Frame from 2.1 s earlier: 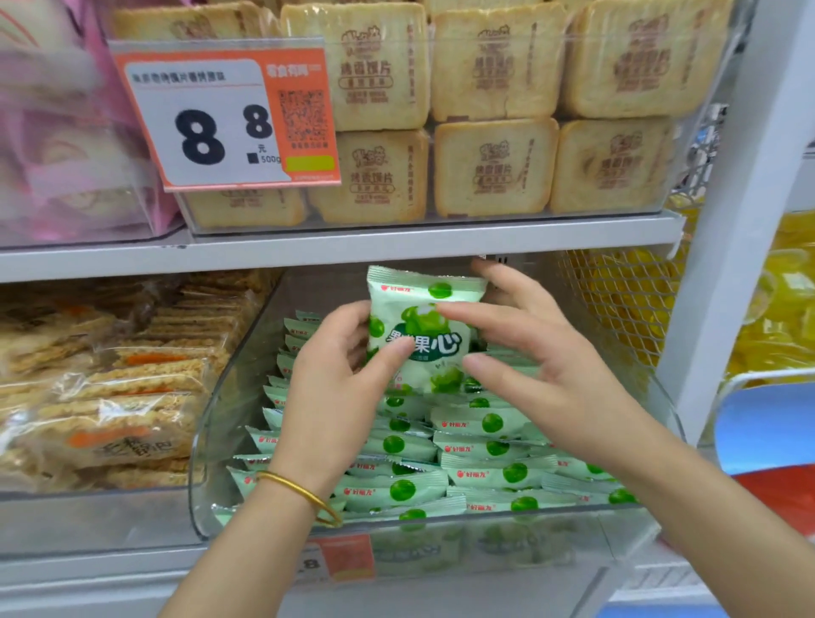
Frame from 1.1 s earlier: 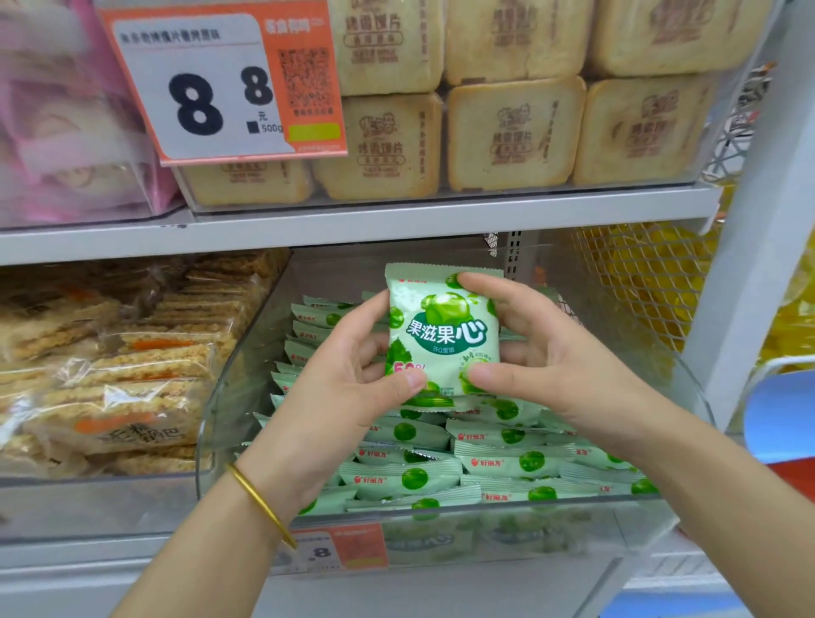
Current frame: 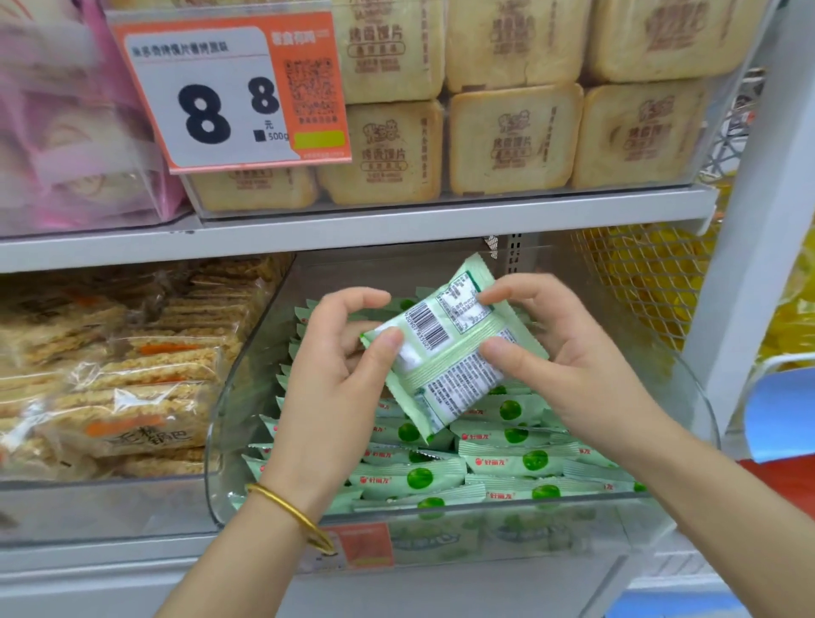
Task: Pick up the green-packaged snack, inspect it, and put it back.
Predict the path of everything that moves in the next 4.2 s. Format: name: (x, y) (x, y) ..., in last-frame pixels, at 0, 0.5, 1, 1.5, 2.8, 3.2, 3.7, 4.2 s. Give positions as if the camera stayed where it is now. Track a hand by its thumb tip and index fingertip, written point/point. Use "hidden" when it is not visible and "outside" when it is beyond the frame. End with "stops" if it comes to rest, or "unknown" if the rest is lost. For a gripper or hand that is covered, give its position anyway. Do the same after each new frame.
green snack packet: (453, 347) (458, 342) (452, 337) (467, 308) hidden hidden hidden hidden
left hand: (398, 325)/(399, 296) (437, 369)/(424, 297) (409, 307)/(419, 316) (426, 345)/(418, 314) (410, 345)/(410, 289) (410, 339)/(413, 294) (431, 336)/(432, 307) (429, 343)/(431, 315)
right hand: (474, 343)/(475, 297) (485, 341)/(481, 294) (478, 337)/(470, 308) (479, 306)/(477, 280) (432, 358)/(436, 317) (434, 342)/(427, 315) (443, 345)/(438, 325) (453, 318)/(431, 320)

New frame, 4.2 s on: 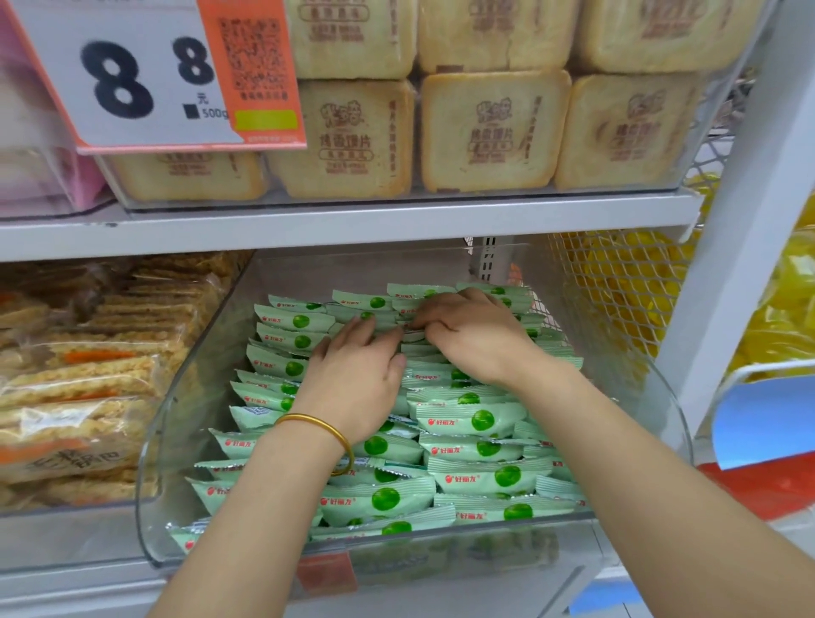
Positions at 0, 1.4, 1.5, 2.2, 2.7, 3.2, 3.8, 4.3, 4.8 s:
green snack packet: hidden (424, 339) (415, 335) (421, 342) (423, 330) (394, 325) (410, 359) (401, 359) (453, 300)
left hand: (400, 346)/(403, 315) (402, 348)/(379, 274) (398, 345)/(359, 262) (411, 408)/(400, 276) (381, 370)/(394, 295) (384, 362)/(389, 295) (396, 406)/(408, 299) (344, 333)/(322, 309) (370, 309)/(382, 287)
right hand: (425, 320)/(402, 320) (448, 364)/(420, 297) (431, 373)/(418, 291) (437, 407)/(432, 285) (436, 394)/(440, 280) (460, 381)/(429, 319) (430, 374)/(421, 317) (475, 377)/(423, 323) (483, 316)/(479, 287)

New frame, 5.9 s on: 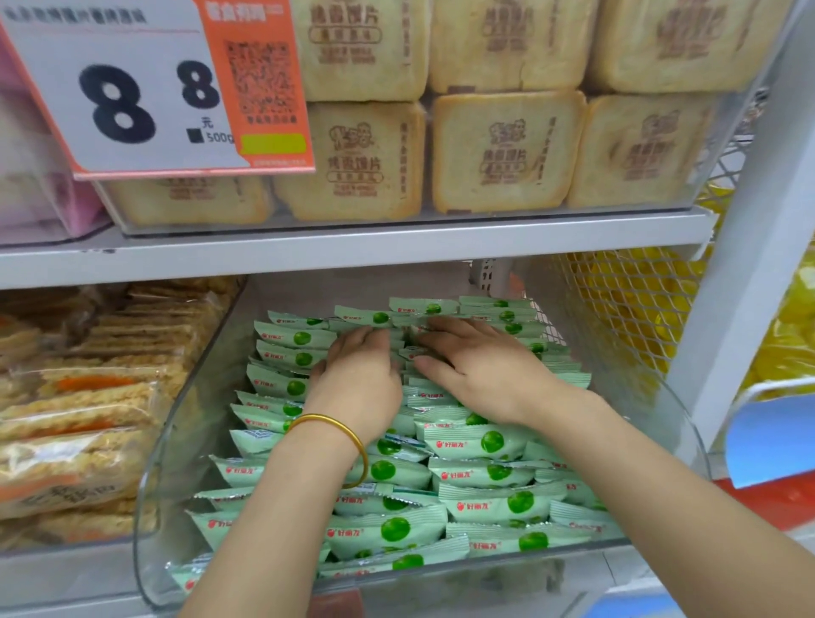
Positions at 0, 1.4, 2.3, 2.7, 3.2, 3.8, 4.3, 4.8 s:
green snack packet: hidden hidden (436, 358) (423, 388) (432, 387) (432, 380) (422, 348) (433, 364)
left hand: (386, 354)/(382, 323) (397, 350)/(400, 333) (415, 367)/(413, 322) (415, 451)/(370, 302) (415, 459)/(382, 303) (458, 429)/(417, 313) (382, 386)/(389, 293) (410, 410)/(400, 303)
right hand: (411, 353)/(408, 327) (407, 328)/(400, 315) (480, 401)/(465, 303) (442, 464)/(444, 308) (457, 465)/(459, 306) (499, 430)/(453, 331) (462, 393)/(460, 352) (464, 395)/(464, 325)

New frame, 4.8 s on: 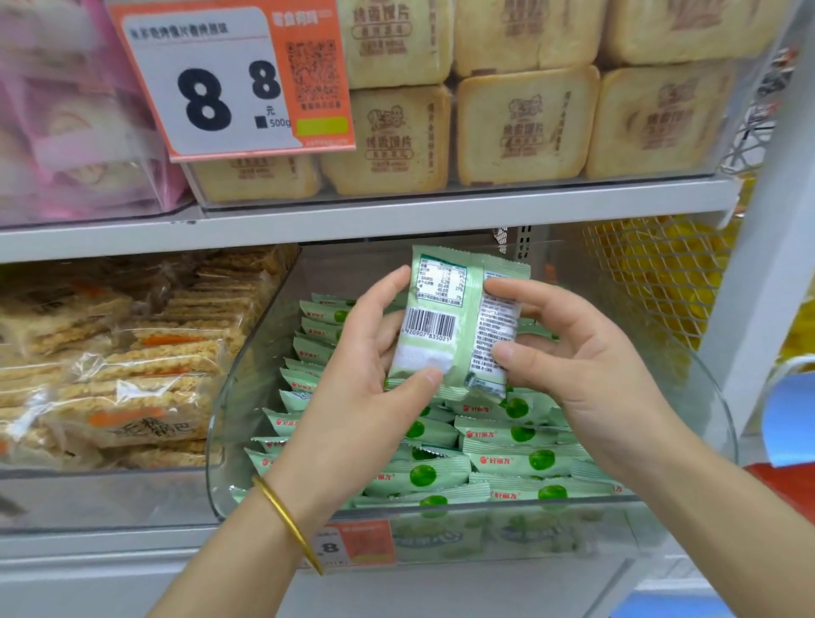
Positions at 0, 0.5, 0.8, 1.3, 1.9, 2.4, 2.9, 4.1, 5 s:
green snack packet: (458, 324) (447, 330) (456, 320) (493, 279) (456, 290) hidden hidden hidden hidden
green snack packet: hidden hidden hidden hidden hidden hidden hidden (460, 318) (476, 336)
left hand: (437, 366)/(428, 266) (457, 378)/(445, 293) (411, 342)/(439, 294) (430, 304)/(414, 252) (432, 319)/(412, 287) (423, 309)/(416, 280) (428, 287)/(432, 269) (422, 267)/(437, 242) (464, 393)/(465, 284)
right hand: (488, 355)/(486, 288) (484, 366)/(459, 297) (506, 342)/(510, 311) (514, 283)/(502, 260) (467, 287)/(462, 278) (434, 319)/(435, 298) (485, 296)/(480, 283) (480, 313)/(483, 310) (508, 308)/(485, 312)

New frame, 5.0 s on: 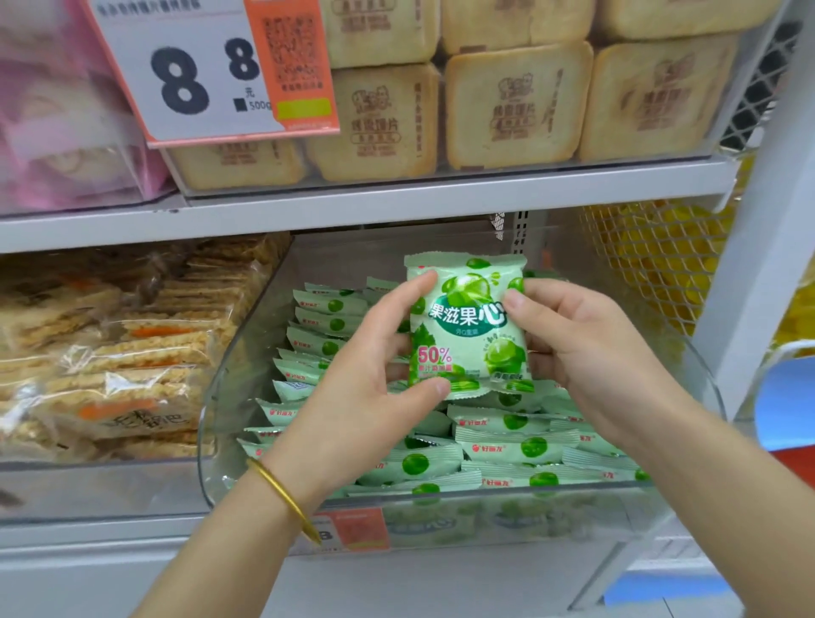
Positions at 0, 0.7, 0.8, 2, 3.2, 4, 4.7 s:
green snack packet: (467, 325) (458, 313) (456, 316) (481, 259) (514, 276) hidden hidden
green snack packet: hidden hidden hidden hidden hidden (622, 441) (602, 464)
left hand: (455, 382)/(455, 272) (451, 364)/(416, 248) (452, 378)/(431, 258) (429, 293)/(415, 246) (467, 294)/(456, 268) (542, 384)/(511, 326) (558, 397)/(549, 337)
right hand: (500, 296)/(477, 301) (484, 309)/(473, 265) (481, 319)/(468, 267) (498, 269)/(502, 262) (570, 300)/(519, 254) (610, 381)/(571, 359) (597, 444)/(594, 448)

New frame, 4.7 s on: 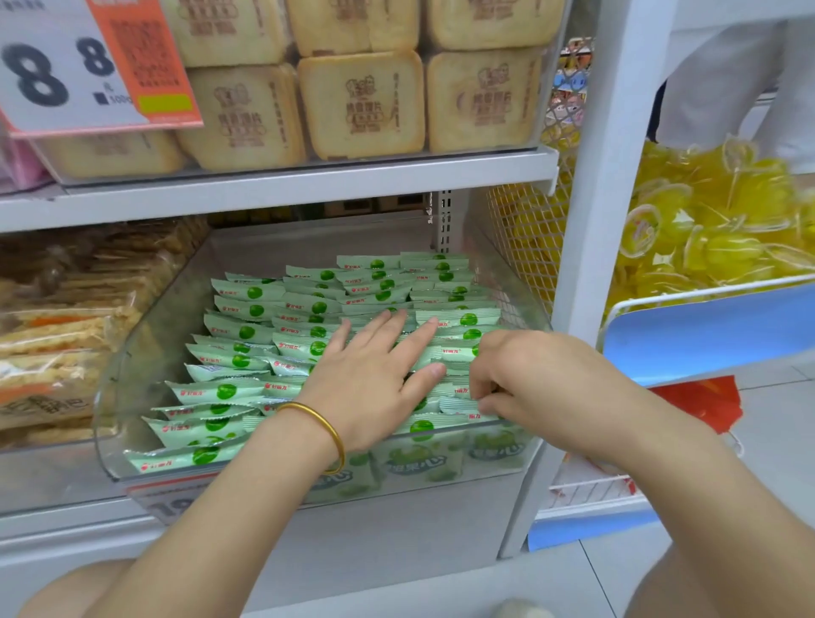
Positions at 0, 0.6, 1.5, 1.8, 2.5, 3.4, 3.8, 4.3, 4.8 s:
green snack packet: (469, 410) (489, 386) (386, 304) (377, 308) (395, 286) (392, 299) (395, 303) (459, 293) (504, 367)
left hand: (439, 359)/(439, 309) (433, 355)/(436, 311) (393, 366)/(371, 249) (375, 375)/(361, 247) (400, 339)/(386, 255) (395, 337)/(376, 287) (348, 289)/(358, 283) (367, 303)/(386, 287) (426, 390)/(449, 329)
right hand: (466, 395)/(466, 399) (471, 331)/(465, 337) (413, 361)/(404, 251) (412, 363)/(398, 251) (434, 333)/(422, 242) (430, 301)/(446, 281) (471, 285)/(440, 246) (467, 298)/(476, 261) (506, 349)/(486, 308)

